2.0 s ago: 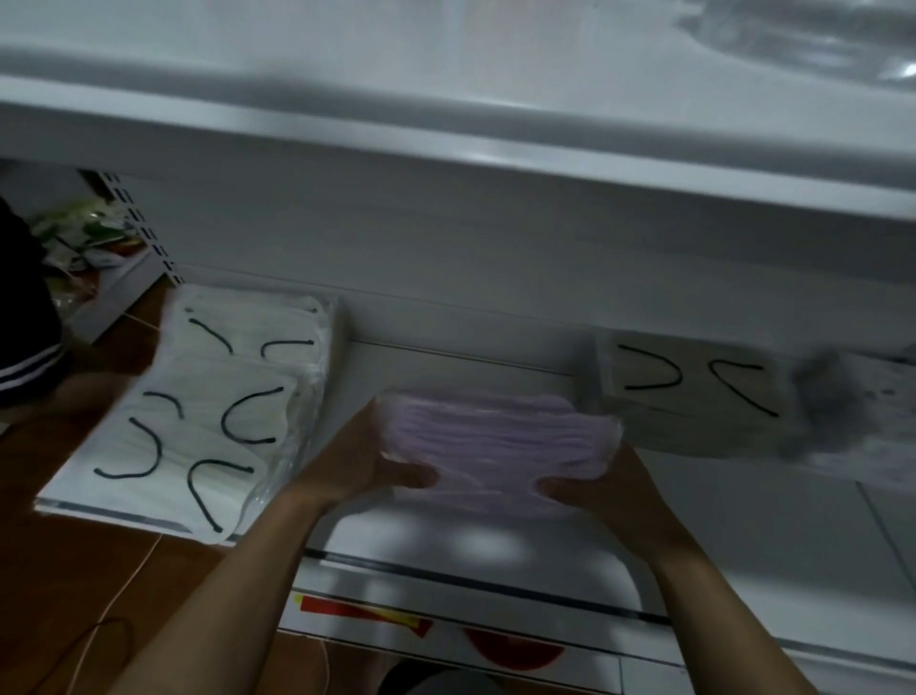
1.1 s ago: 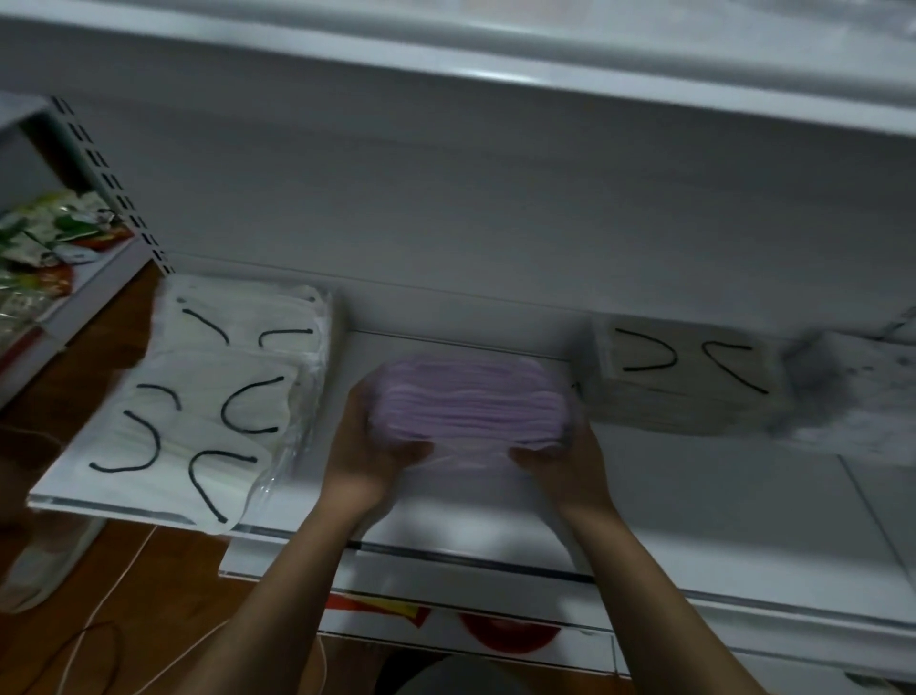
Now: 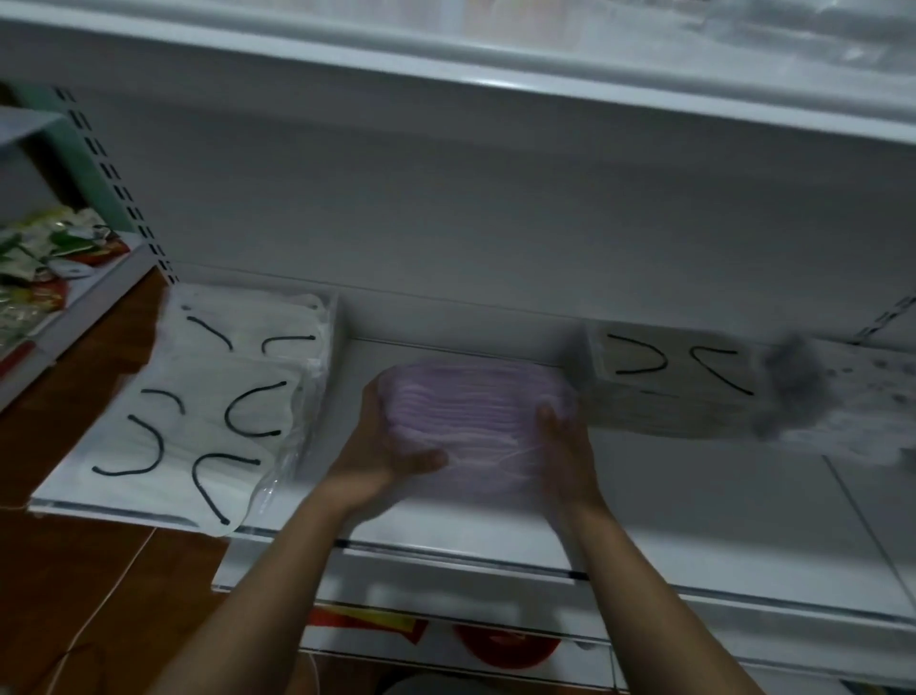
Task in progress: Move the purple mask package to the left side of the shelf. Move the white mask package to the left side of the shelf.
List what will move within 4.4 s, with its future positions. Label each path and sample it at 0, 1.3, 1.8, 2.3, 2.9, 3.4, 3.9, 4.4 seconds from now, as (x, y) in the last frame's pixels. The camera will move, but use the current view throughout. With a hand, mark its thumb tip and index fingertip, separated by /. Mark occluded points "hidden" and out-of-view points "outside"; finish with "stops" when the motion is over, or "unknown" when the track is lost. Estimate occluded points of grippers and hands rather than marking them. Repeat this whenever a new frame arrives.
stack of purple mask packages: (474, 421) (463, 353) (470, 354) stops
left hand: (456, 460)/(408, 378) (414, 335)/(400, 332) (435, 324)/(393, 333) (411, 341)/(368, 330) (431, 363)/(353, 325) (235, 451)/(173, 436) (168, 443)/(126, 419) (154, 450)/(124, 415)
right hand: (519, 403)/(553, 386) (516, 340)/(553, 358) (529, 335)/(561, 354) (517, 354)/(555, 333) (470, 388)/(491, 343) (314, 456)/(331, 390) (268, 444)/(291, 390) (215, 481)/(300, 415)

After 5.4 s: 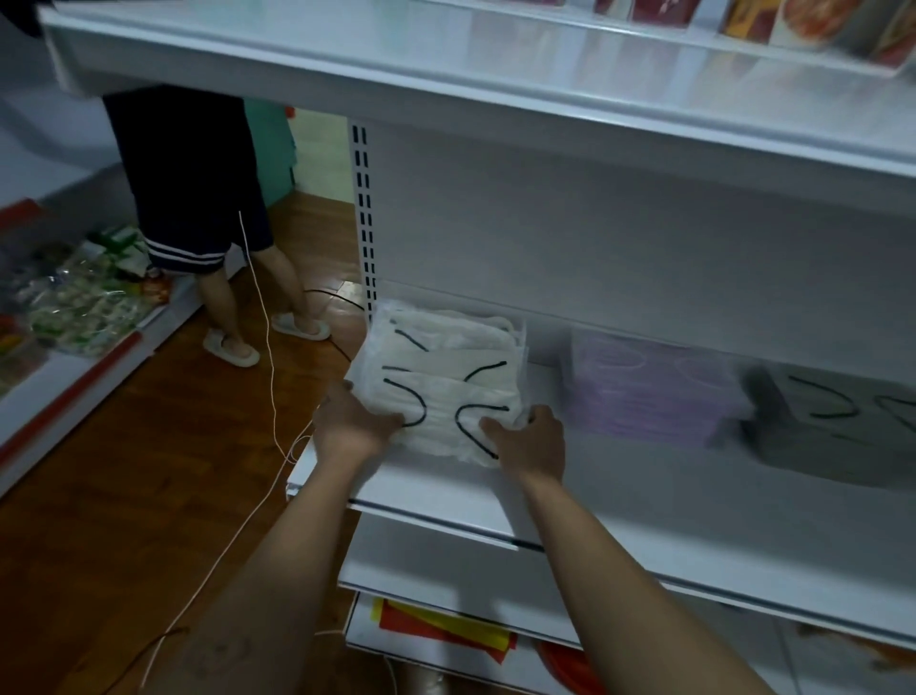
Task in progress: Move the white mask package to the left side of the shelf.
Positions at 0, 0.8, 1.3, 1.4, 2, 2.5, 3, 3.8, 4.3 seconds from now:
stack of white mask packages with black ear loops: (441, 384) (445, 356) (443, 352) (441, 350) (470, 379) (459, 397) (443, 396) (442, 404) (462, 420)
left hand: (404, 412)/(349, 385) (402, 386)/(374, 345) (408, 360)/(380, 349) (412, 355)/(390, 358) (464, 394)/(463, 470) (443, 391)/(416, 430) (447, 389)/(411, 416) (446, 379)/(438, 386) (470, 396)/(465, 408)
right hand: (481, 418)/(516, 417) (466, 369)/(494, 358) (465, 368)/(489, 359) (460, 363)/(484, 355) (484, 409)/(504, 402) (495, 428)/(485, 461) (454, 375)/(499, 339) (448, 383)/(445, 396) (467, 387)/(451, 404)

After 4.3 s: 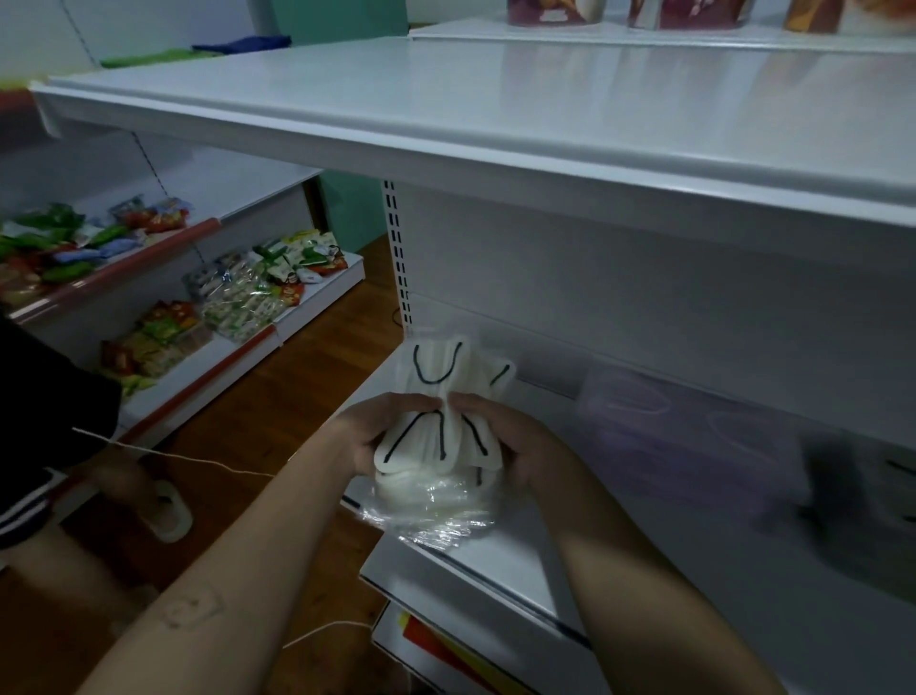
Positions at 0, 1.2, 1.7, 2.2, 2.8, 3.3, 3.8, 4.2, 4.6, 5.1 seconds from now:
stack of white mask packages with black ear loops: (442, 436) (452, 419) (455, 423) (475, 417) (466, 402) (452, 414) (426, 422) (411, 399) (399, 375) (405, 393)
left hand: (443, 411)/(451, 424) (467, 456)/(432, 372) (455, 473)/(440, 425) (477, 453)/(458, 384) (478, 395)/(458, 364) (464, 394)/(479, 388) (442, 422)/(464, 403) (413, 379)/(435, 375) (392, 354)/(397, 351) (378, 365)/(407, 361)
right hand: (438, 401)/(437, 418) (440, 443)/(468, 392) (451, 473)/(490, 400) (453, 448)/(489, 402) (472, 384)/(489, 367) (447, 431)/(466, 377) (435, 426)/(451, 366) (467, 422)/(488, 413) (422, 406)/(460, 380) (430, 425)/(469, 401)

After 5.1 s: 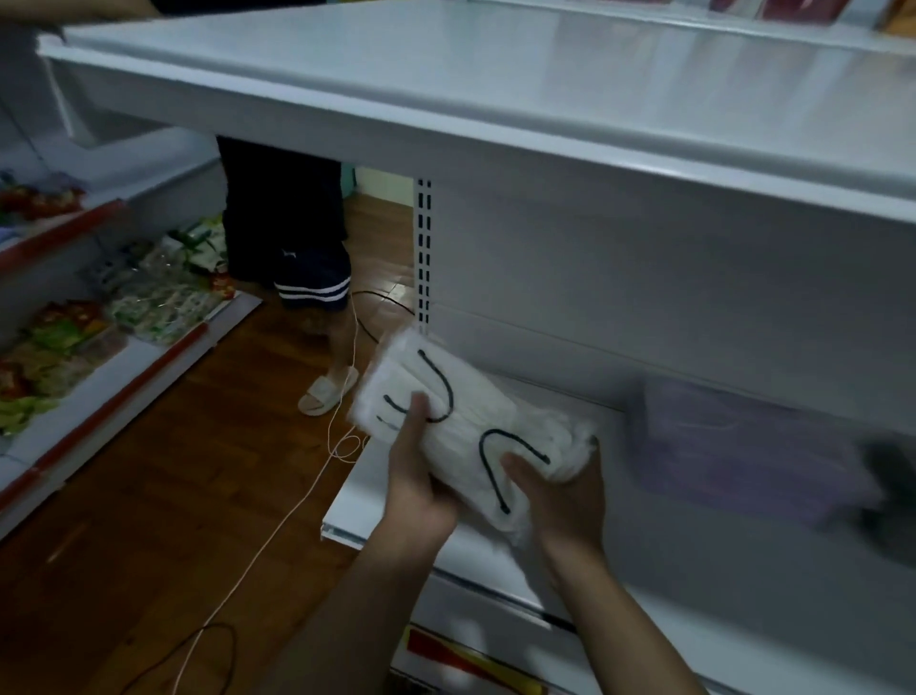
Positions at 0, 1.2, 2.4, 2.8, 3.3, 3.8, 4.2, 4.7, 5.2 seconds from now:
stack of white mask packages with black ear loops: (469, 431) (522, 436) (524, 465) (520, 464) (531, 470) (530, 466) (524, 451) (519, 453) (516, 452)
left hand: (437, 402)/(463, 391) (471, 486)/(445, 393) (470, 493)/(469, 380) (454, 481)/(500, 374) (518, 498)/(519, 397) (510, 486)/(536, 409) (503, 467)/(527, 404) (500, 482)/(535, 381) (494, 471)/(513, 394)
right hand: (506, 466)/(543, 434) (571, 506)/(600, 435) (571, 520)/(596, 456) (569, 514)/(599, 448) (576, 507)/(606, 441) (566, 504)/(634, 436) (587, 486)/(670, 449) (537, 503)/(569, 404) (502, 511)/(537, 405)

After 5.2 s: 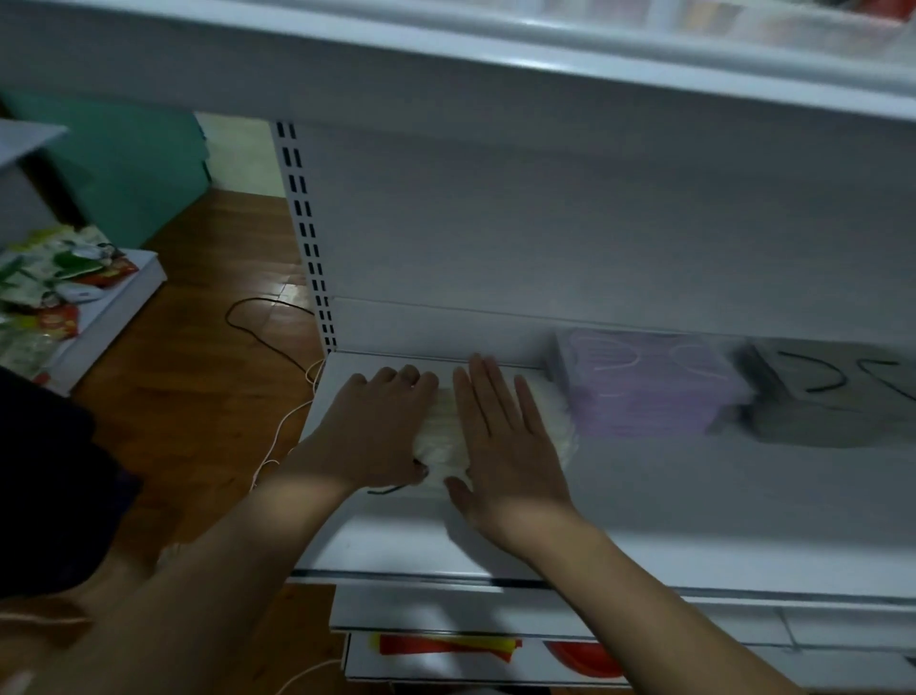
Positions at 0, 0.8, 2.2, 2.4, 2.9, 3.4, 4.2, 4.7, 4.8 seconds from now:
stack of white mask packages with black ear loops: (452, 433) (461, 439) (454, 427) (450, 430) (454, 423) (439, 431) (449, 409) (446, 388) (445, 394)
left hand: (435, 457)/(438, 375) (424, 457)/(437, 398) (416, 448)/(448, 349) (411, 448)/(443, 363) (415, 451)/(447, 351) (415, 457)/(370, 358) (401, 426)/(382, 361) (399, 415)/(371, 359) (403, 429)/(369, 365)
right hand: (451, 495)/(464, 381) (489, 517)/(554, 400) (501, 465)/(528, 394) (487, 487)/(517, 404) (489, 457)/(516, 402) (489, 459)/(506, 410) (494, 449)/(512, 403) (489, 427)/(507, 376) (486, 430)/(508, 375)

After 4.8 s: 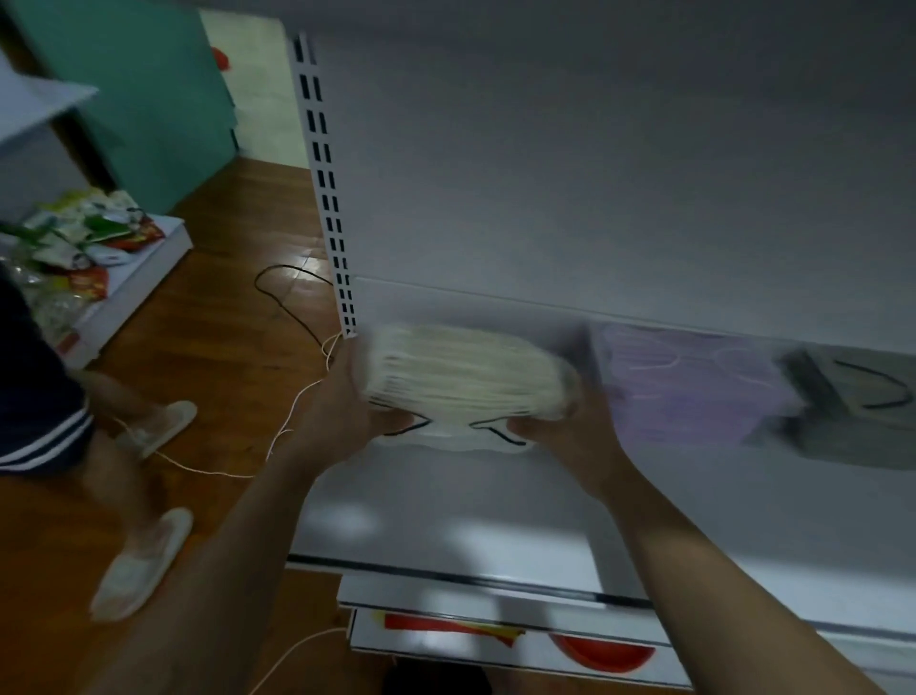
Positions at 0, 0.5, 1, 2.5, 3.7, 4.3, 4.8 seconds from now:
stack of white mask packages with black ear loops: (467, 385) (467, 385) (466, 358) (468, 360) (468, 353) (464, 350) (459, 351)
left hand: (421, 420)/(389, 350) (432, 421)/(401, 344) (437, 342)/(413, 339) (404, 325)/(374, 299) (404, 323)/(364, 303) (422, 327)/(357, 294) (408, 357)/(379, 301)
right hand: (508, 426)/(536, 370) (512, 433)/(539, 375) (519, 357)/(550, 348) (539, 350)/(556, 331) (540, 350)/(577, 333) (474, 373)/(540, 311) (491, 380)/(548, 322)

